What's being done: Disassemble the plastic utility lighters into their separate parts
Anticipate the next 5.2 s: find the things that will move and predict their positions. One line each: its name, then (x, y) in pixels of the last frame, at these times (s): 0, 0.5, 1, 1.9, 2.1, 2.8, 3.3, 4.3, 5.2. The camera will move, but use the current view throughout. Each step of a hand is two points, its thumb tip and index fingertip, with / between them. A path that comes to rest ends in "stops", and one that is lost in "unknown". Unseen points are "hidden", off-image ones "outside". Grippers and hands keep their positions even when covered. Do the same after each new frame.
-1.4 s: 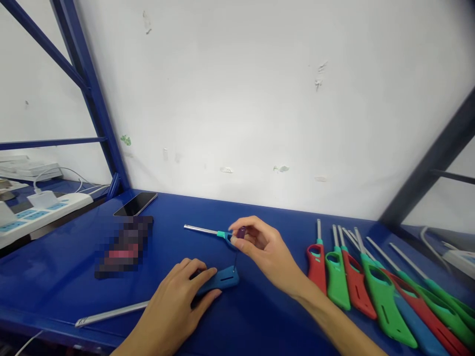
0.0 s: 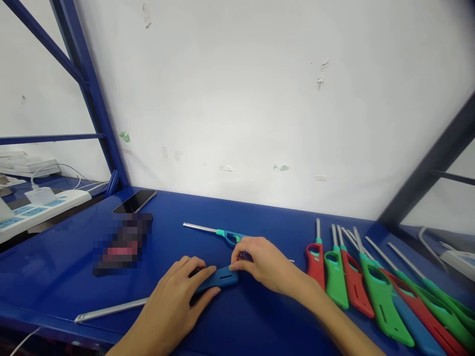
small purple-handled screwdriver: (289, 261) (286, 260) (283, 260) (285, 263) (294, 257) (303, 248) hidden hidden hidden
blue utility lighter body: (211, 280) (212, 279) (212, 279) (212, 279) (213, 278) (215, 289) (209, 286) (226, 257) (227, 266)
blue utility lighter: (232, 237) (232, 237) (232, 237) (232, 237) (232, 237) (241, 228) stops
left hand: (214, 285)/(219, 270) (216, 284)/(220, 268) (213, 284)/(219, 269) (213, 284)/(218, 269) (214, 284)/(219, 269) (218, 296)/(218, 261) (179, 282)/(191, 275) (192, 274)/(198, 264) (193, 271)/(207, 275)
right hand: (233, 265)/(235, 271) (234, 260)/(235, 266) (227, 264)/(235, 274) (229, 263)/(234, 270) (237, 253)/(239, 258) (254, 233)/(253, 227) (247, 242)/(243, 251) (240, 261)/(246, 253) (241, 262)/(239, 262)

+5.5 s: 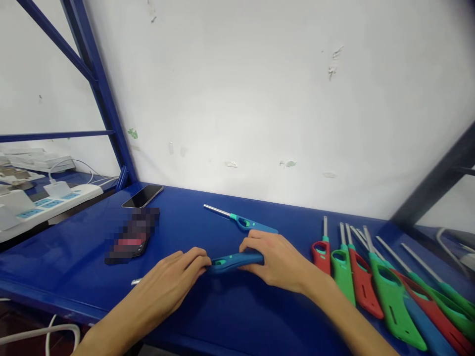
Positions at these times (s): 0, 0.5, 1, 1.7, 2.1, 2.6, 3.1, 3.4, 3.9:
blue utility lighter body: (232, 261) (232, 263) (230, 264) (229, 268) (225, 271) (228, 276) stops
blue lighter casing half: hidden hidden hidden hidden hidden (233, 246) (241, 234) stops
green plastic trigger: hidden hidden hidden hidden hidden (217, 271) (218, 272) (218, 272) (210, 260)
left hand: (199, 266)/(210, 270) (197, 268)/(208, 275) (190, 266)/(210, 262) (178, 268)/(209, 253) (180, 262)/(206, 254) (192, 261)/(207, 234) (207, 267)/(215, 267) (209, 262)/(212, 271) (200, 254)/(201, 259)
right hand: (240, 266)/(243, 260) (236, 266)/(240, 258) (238, 268)/(243, 261) (236, 274)/(237, 261) (231, 281)/(232, 264) (241, 255)/(241, 247) (244, 267)/(249, 257) (245, 280)/(250, 272) (245, 273)/(250, 275)

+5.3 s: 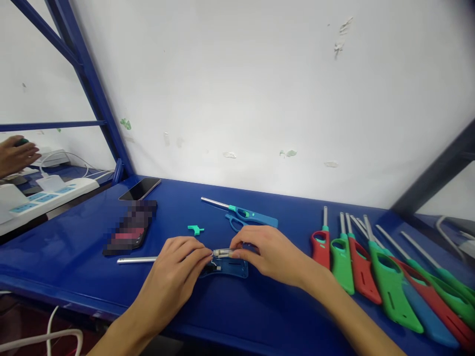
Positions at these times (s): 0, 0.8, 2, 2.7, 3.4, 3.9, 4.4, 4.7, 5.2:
blue utility lighter body: (225, 269) (220, 268) (222, 263) (228, 256) (228, 256) (228, 256) (228, 256) (226, 252) (241, 225)
blue utility lighter: (245, 215) (245, 215) (245, 215) (246, 214) (233, 220) (215, 278) (219, 280) (233, 288) (235, 292)
clear fuel tank: (225, 253) (234, 245) (237, 243) stops
metal nozzle tube with green collar and wires: (145, 260) (134, 260) (173, 240) (168, 242) (164, 240) stops
left hand: (208, 256)/(214, 256) (194, 246)/(201, 242) (185, 241)/(190, 239) (198, 249)/(201, 238) (188, 244)/(197, 226) (198, 277)/(206, 268) (202, 282)/(215, 278) (210, 286)/(224, 280) (208, 289)/(224, 286)
right hand: (231, 253)/(232, 255) (238, 234)/(239, 238) (234, 278)/(236, 262) (266, 223)/(265, 217) (256, 224)/(252, 225) (252, 237)/(252, 245) (244, 242)/(242, 243) (235, 243)/(235, 240) (251, 235)/(259, 236)

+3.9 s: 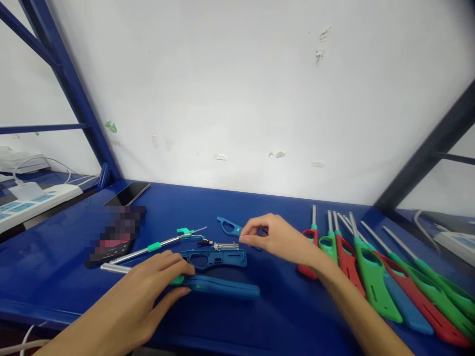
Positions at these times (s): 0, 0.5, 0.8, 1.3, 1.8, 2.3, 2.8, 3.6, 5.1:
blue utility lighter body: (215, 258) (215, 258) (213, 257) (228, 229) (233, 221) (231, 204) (224, 207) stops
blue utility lighter: (204, 284) (210, 285) (224, 293) (225, 296) (225, 295) (228, 294) (228, 297) stops
blue lighter casing half: (232, 227) (232, 227) (232, 227) (232, 227) (232, 227) (230, 207) (238, 206) stops
clear fuel tank: (227, 246) (227, 246) (227, 246) (227, 246) (227, 246) (227, 246) (227, 246) (227, 246) (211, 242)
metal nozzle tube with green collar and wires: (154, 247) (154, 247) (154, 247) (154, 247) (154, 247) (154, 247) (150, 248) (238, 187) (243, 198)
left hand: (187, 284)/(195, 274) (192, 289)/(205, 283) (201, 292)/(215, 285) (198, 296)/(214, 291) (200, 293)/(218, 281) (200, 294)/(219, 284) (198, 295)/(218, 283) (208, 295)/(221, 282) (198, 294)/(218, 284)
right hand: (242, 239)/(242, 248) (235, 245)/(233, 246) (226, 246)/(226, 244) (242, 237)/(250, 238) (248, 233)/(247, 227) (244, 203)/(250, 195) (170, 247)/(173, 237) (251, 192)/(252, 186) (206, 248)/(220, 256)

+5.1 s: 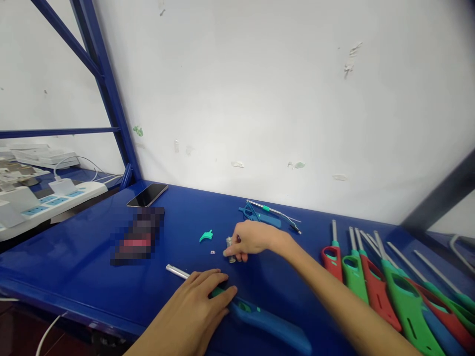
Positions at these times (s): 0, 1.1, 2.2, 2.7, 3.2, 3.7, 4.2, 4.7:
small purple-handled screwdriver: hidden (275, 263) (276, 255) (280, 243) (280, 245) (279, 250) stops
blue utility lighter: (249, 312) (227, 283) stops
clear fuel tank: (231, 250) (217, 243) stops
left hand: (217, 303)/(237, 295) (200, 292)/(222, 280) (212, 291)/(222, 272) stops
right hand: (224, 255)/(239, 265) (279, 195)/(302, 230) (271, 226)/(269, 246) (280, 223)/(269, 234) (278, 227)/(271, 232) (275, 239)/(269, 241) (275, 245)/(274, 243) (277, 241)/(272, 241)

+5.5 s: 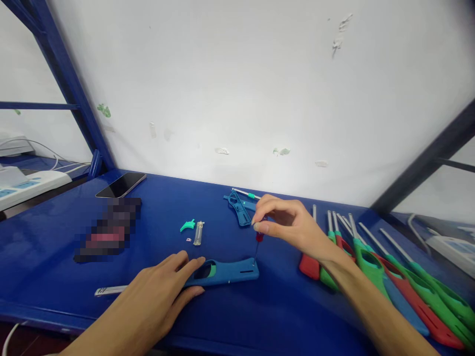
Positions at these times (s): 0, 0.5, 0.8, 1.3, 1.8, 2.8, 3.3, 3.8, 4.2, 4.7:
small purple-handled screwdriver: (259, 237) (258, 234) (256, 234) (258, 238) (256, 234) (256, 231) (271, 231) (265, 244) (265, 241) (261, 255)
right hand: (255, 227)/(255, 226) (256, 218)/(247, 220) (255, 217)/(243, 218) (251, 229)/(254, 225) (253, 222)/(245, 217) (253, 224)/(245, 215) (257, 236)/(248, 242) (249, 261)/(256, 266) (249, 255)/(254, 262) (246, 255)/(262, 266)

